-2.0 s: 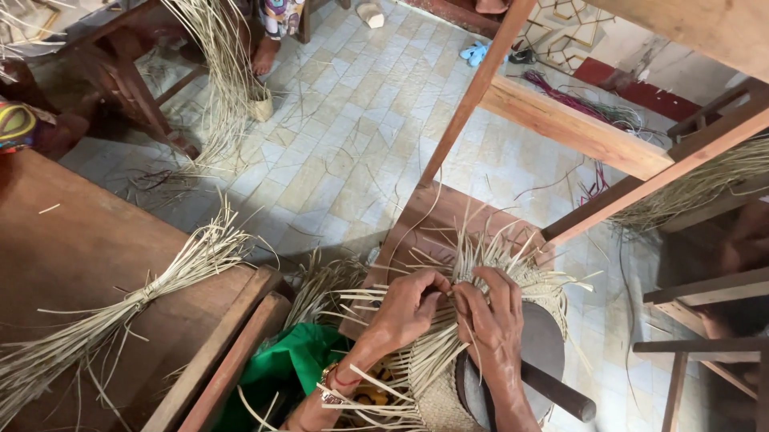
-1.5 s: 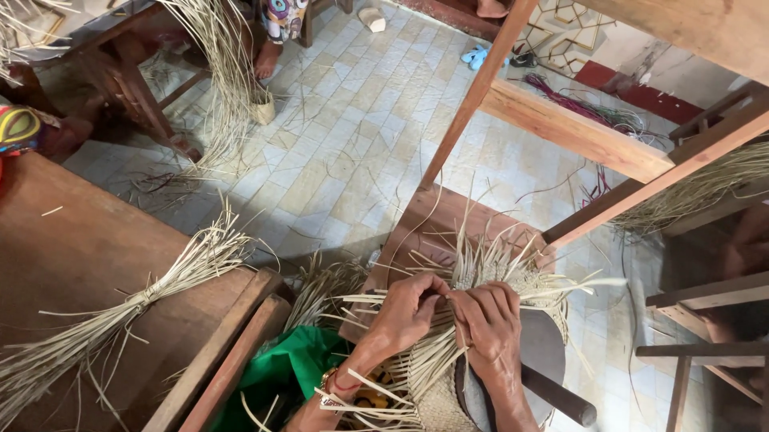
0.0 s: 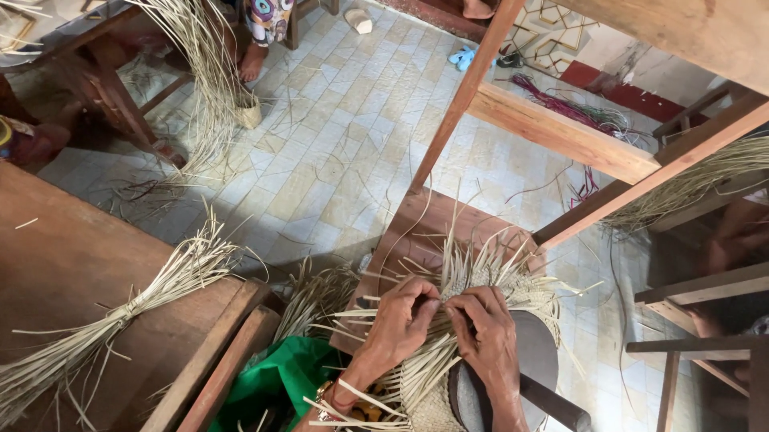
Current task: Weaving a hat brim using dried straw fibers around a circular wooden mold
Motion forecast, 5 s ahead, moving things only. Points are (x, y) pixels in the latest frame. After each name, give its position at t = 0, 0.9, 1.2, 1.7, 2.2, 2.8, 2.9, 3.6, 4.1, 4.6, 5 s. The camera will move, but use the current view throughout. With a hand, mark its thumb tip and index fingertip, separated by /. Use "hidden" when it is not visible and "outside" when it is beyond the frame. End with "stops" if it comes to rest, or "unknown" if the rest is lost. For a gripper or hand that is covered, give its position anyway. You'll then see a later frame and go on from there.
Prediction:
left hand: (433, 302)/(433, 305) (432, 300)/(439, 296) (429, 300)/(433, 300) (425, 305)/(437, 299) (429, 304)/(437, 298) (432, 300)/(441, 301) (433, 299)/(439, 296) (439, 302)/(444, 301) (441, 297)/(442, 299) (440, 296)/(437, 280) (436, 296)/(437, 297)
right hand: (449, 306)/(449, 306) (444, 301)/(447, 293) (443, 299)/(447, 295) (442, 298)/(443, 293) (447, 288)/(451, 290) (455, 299)/(447, 283) (448, 298)/(448, 286) (460, 298)/(459, 298) (457, 298)/(458, 302) (461, 301)/(459, 303) (467, 292)/(473, 282)

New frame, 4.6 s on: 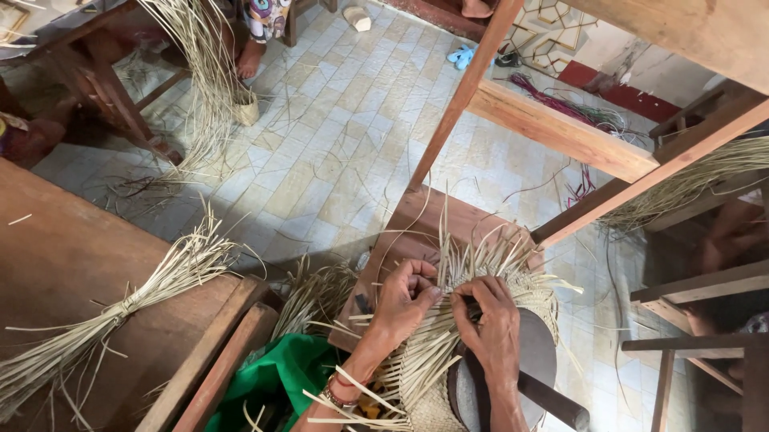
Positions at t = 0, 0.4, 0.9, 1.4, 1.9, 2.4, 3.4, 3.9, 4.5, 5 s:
left hand: (439, 292)/(435, 277) (435, 292)/(435, 294) (426, 297)/(437, 288) (438, 290)/(440, 287) (439, 290)/(444, 291) (436, 288)/(438, 273) (440, 285)/(447, 280) (439, 285)/(446, 283) (439, 289)/(436, 287) (445, 286)/(447, 287)
right hand: (460, 297)/(458, 299) (465, 288)/(472, 278) (439, 293)/(447, 292) (451, 293)/(445, 278) (456, 294)/(453, 287) (464, 291)/(464, 291) (456, 285)/(454, 285) (456, 290)/(454, 295) (456, 286)/(454, 292) (464, 284)/(462, 291)

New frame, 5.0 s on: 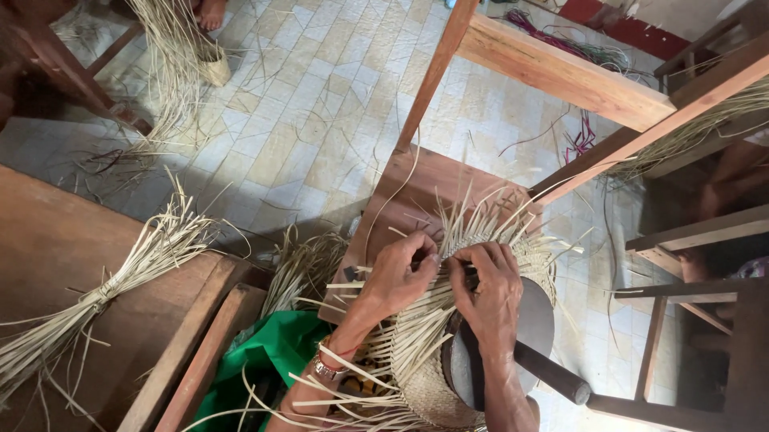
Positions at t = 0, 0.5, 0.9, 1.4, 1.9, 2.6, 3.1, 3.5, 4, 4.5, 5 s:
partly woven straw hat on round wooden mold: (453, 317) (454, 316) (454, 318) (457, 319) (459, 319) (451, 329) (451, 367) (451, 374) (447, 350) (443, 345) (415, 358)
left hand: (435, 260)/(438, 260) (429, 253)/(437, 255) (429, 257)/(436, 254) (436, 253)/(443, 256) (440, 262)/(443, 261) (434, 258)/(423, 268) (435, 260)/(427, 266) (430, 272)/(419, 280) (362, 378)/(366, 354) (380, 401)/(384, 369) (366, 413)/(358, 382)
right hand: (455, 257)/(454, 266) (446, 261)/(443, 264) (454, 255)/(444, 248) (457, 262)/(446, 257) (458, 260)/(457, 265) (459, 271)/(461, 272) (459, 347)/(468, 343) (469, 374)/(469, 362) (483, 299)/(480, 285) (486, 274)/(485, 279) (416, 357)/(426, 348)

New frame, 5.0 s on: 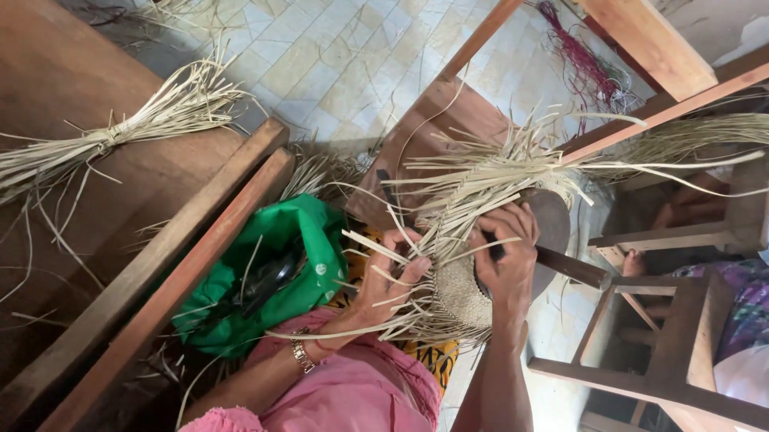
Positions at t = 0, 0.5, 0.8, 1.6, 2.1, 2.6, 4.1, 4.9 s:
left hand: (425, 263)/(418, 239) (425, 263)/(427, 257) (423, 258)/(424, 252) (425, 257)/(428, 257) (439, 272)/(433, 257) (432, 258)/(435, 258) (436, 264)/(432, 257) (437, 254)/(436, 250)
right hand: (468, 234)/(478, 228) (436, 273)/(447, 266) (435, 266)/(441, 265) (439, 263)/(446, 265) (439, 254)/(446, 259) (444, 252)/(450, 258) (443, 243)/(436, 250) (441, 250)/(441, 251)

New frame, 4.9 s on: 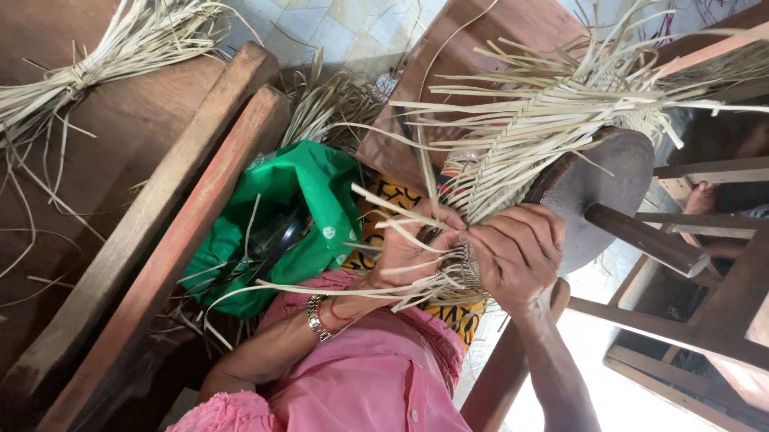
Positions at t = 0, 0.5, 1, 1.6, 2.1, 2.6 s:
right hand: (468, 228)/(467, 228) (475, 213)/(496, 205) (473, 225)/(482, 228) (484, 212)/(477, 219) (477, 214)/(469, 222) (490, 228)/(499, 213)

